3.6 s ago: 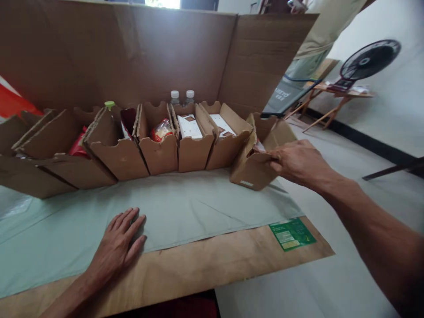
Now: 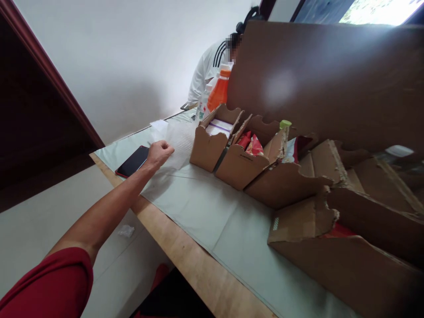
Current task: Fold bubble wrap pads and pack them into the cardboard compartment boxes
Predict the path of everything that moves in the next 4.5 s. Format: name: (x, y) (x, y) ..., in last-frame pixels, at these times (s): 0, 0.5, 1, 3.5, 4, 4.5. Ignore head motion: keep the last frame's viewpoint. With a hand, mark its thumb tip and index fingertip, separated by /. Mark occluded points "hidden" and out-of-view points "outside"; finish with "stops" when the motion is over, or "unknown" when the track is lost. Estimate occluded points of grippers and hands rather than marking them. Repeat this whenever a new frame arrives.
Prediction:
long bubble wrap sheet: (176, 150) (174, 163) (195, 241) (174, 157) stops
small bubble wrap sheet: (159, 130) (159, 130) (159, 130) (173, 105) (222, 277) (275, 295)
left hand: (172, 151)/(172, 150) (173, 173)/(171, 172) (212, 293)/(217, 281) (156, 107)/(154, 105) (226, 225)/(221, 224) (239, 226)/(242, 220)

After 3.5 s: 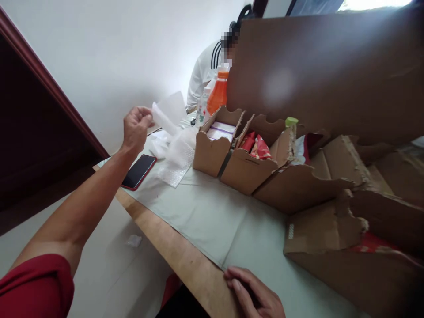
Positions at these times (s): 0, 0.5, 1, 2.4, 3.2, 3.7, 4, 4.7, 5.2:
small bubble wrap sheet: (170, 114) (232, 307) outside outside (291, 306) (265, 291) (263, 285) (251, 259) (255, 264)
left hand: (153, 116)/(151, 114) (233, 247)/(228, 244) (249, 240)/(252, 232) (279, 304)/(291, 306) (254, 269)/(251, 262) (253, 233)/(264, 214) outside/(278, 289) (249, 286)/(258, 268) (244, 271)/(251, 260)

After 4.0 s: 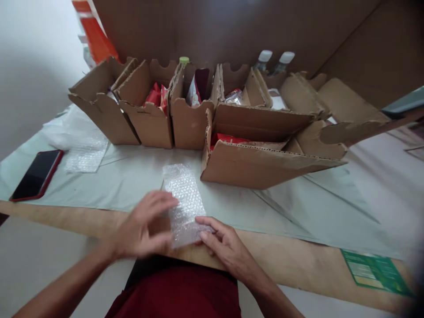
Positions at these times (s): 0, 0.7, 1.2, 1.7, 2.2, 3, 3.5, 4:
cardboard box with red and pink snack packets: (265, 150) (265, 150) (265, 150) (265, 150) (265, 150) (265, 150) (265, 150) (256, 166)
small bubble wrap sheet: (184, 203) (178, 191) (180, 191) (180, 201) (174, 204) (199, 243) (274, 229) (294, 131)
left hand: (175, 222)/(182, 199) (172, 209)/(175, 194) (168, 201)/(171, 191) (166, 208)/(174, 198) (158, 209)/(158, 196) (191, 223)/(187, 207) (219, 164)/(232, 136) (218, 174)/(233, 171)
right hand: (199, 230)/(192, 220) (197, 217)/(187, 212) (196, 204)/(190, 198) (193, 211)/(186, 206) (188, 203)/(182, 201) (221, 247)/(203, 237) (288, 232)/(281, 222) (315, 127)/(303, 122)

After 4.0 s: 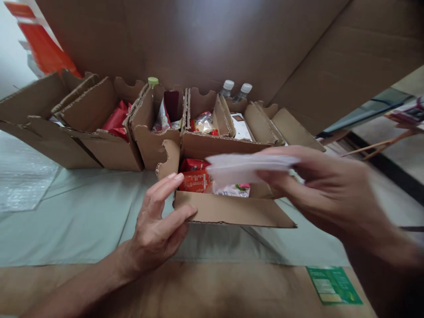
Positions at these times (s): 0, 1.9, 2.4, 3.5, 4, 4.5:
cardboard box with red and pink snack packets: (225, 185) (198, 201) (173, 210) (344, 192) (325, 171) (309, 154)
left hand: (181, 209)/(195, 209) (151, 265)/(138, 212) (124, 260)/(111, 218) (202, 242)/(205, 224) stops
right hand: (266, 166)/(255, 159) (234, 260)/(236, 234) (214, 284)/(239, 200) (344, 216)/outside unknown

